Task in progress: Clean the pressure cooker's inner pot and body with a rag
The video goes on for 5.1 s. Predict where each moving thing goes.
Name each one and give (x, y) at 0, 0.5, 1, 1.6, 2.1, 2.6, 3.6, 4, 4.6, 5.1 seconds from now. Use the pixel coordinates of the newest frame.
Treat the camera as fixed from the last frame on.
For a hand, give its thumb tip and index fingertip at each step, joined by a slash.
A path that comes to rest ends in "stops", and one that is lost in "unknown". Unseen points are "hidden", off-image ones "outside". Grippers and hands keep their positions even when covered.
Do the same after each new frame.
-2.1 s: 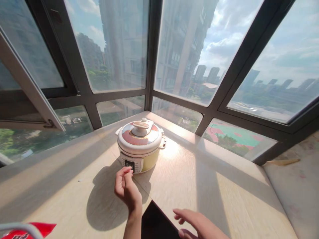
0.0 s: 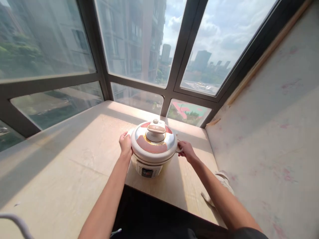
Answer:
cream and yellow pressure cooker body: (152, 159) (170, 166) (170, 170) stops
round pressure cooker lid with handle: (154, 138) (176, 146) (174, 149) stops
left hand: (130, 135)/(128, 132) (152, 139)/(149, 135) (148, 145)/(144, 141) stops
right hand: (176, 144)/(179, 146) (202, 153)/(203, 158) (201, 150)/(200, 155) (202, 151)/(199, 155) (203, 152)/(198, 152) (206, 152)/(207, 148) (170, 138)/(172, 135) (168, 138)/(172, 135) (168, 138)/(172, 135) (171, 139)/(173, 136)

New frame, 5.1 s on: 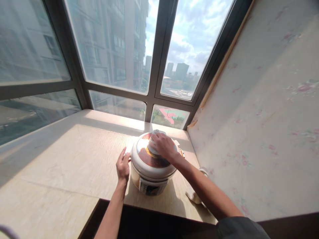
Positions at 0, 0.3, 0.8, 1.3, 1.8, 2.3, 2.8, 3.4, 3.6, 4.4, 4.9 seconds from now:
left hand: (128, 152)/(126, 148) (129, 152)/(126, 148) (128, 153)/(124, 149) (129, 145)/(127, 146) (137, 140)/(135, 142) stops

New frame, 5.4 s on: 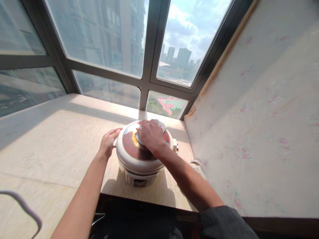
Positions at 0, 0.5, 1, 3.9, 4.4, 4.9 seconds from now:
cream and yellow pressure cooker body: (143, 168) (143, 168) (143, 168) (143, 168) (143, 168) (137, 161)
round pressure cooker lid with handle: (145, 143) (143, 143) (146, 137) (172, 134) (171, 133) (174, 134)
right hand: (138, 128)/(143, 125) (138, 128)/(140, 124) (140, 120)/(146, 118) (171, 127)/(173, 126) (168, 126)/(173, 124) (172, 140)/(168, 138)

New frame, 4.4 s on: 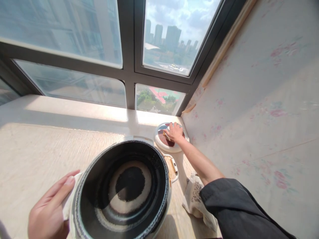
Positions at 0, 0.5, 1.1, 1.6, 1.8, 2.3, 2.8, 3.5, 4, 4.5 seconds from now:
cream and yellow pressure cooker body: (123, 196) (125, 206) (80, 207) (70, 227) outside outside stops
black inner pot: (122, 189) (130, 186) (92, 176) (87, 169) (88, 168) (88, 169) (59, 173) (197, 187) (172, 187) (166, 187)
left hand: (78, 177)/(75, 171) (75, 183)/(78, 174) (35, 171)/(31, 168) unknown
right hand: (164, 129)/(171, 125) (175, 162)/(167, 153) (129, 170)/(138, 148) (122, 169)/(126, 149) (123, 167)/(123, 150) (115, 168)/(121, 148) (114, 168)/(116, 133) (239, 217)/(238, 180) (198, 204)/(204, 181) (190, 206)/(194, 182)

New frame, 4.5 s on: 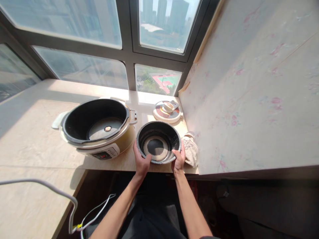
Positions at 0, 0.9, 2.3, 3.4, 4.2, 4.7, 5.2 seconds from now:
off-white patterned rag: (190, 149) (187, 148) (180, 141) (176, 150) (154, 151) (165, 146) (154, 151)
left hand: (150, 155)/(137, 139) (148, 154)/(135, 141) (137, 145)/(137, 138) (142, 145)/(140, 133) (143, 147)/(144, 134) stops
right hand: (173, 149)/(179, 138) (183, 144)/(188, 133) (177, 129)/(176, 124) (172, 147)/(164, 144) (146, 150)/(142, 147) (161, 144)/(158, 142) (146, 143)/(147, 138)

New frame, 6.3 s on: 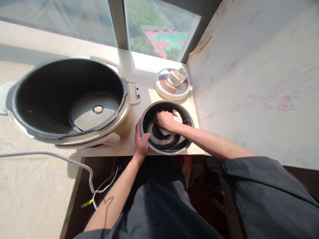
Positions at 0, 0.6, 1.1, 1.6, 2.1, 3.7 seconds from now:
black inner pot: (167, 127) (170, 126) (170, 128) (169, 130) (168, 128) (169, 139)
off-white patterned rag: (171, 123) (162, 140) (178, 114) (165, 103) (176, 117) (139, 153)
left hand: (149, 132)/(146, 117) (148, 130)/(147, 119) (148, 132)/(148, 120) (148, 131)/(147, 120) (147, 133)/(147, 122) (132, 154)/(137, 137)
right hand: (159, 120)/(158, 118) (149, 140)/(147, 135) (163, 126)/(162, 130) (150, 111)/(147, 111) (171, 113)/(168, 113) (139, 143)/(141, 130)

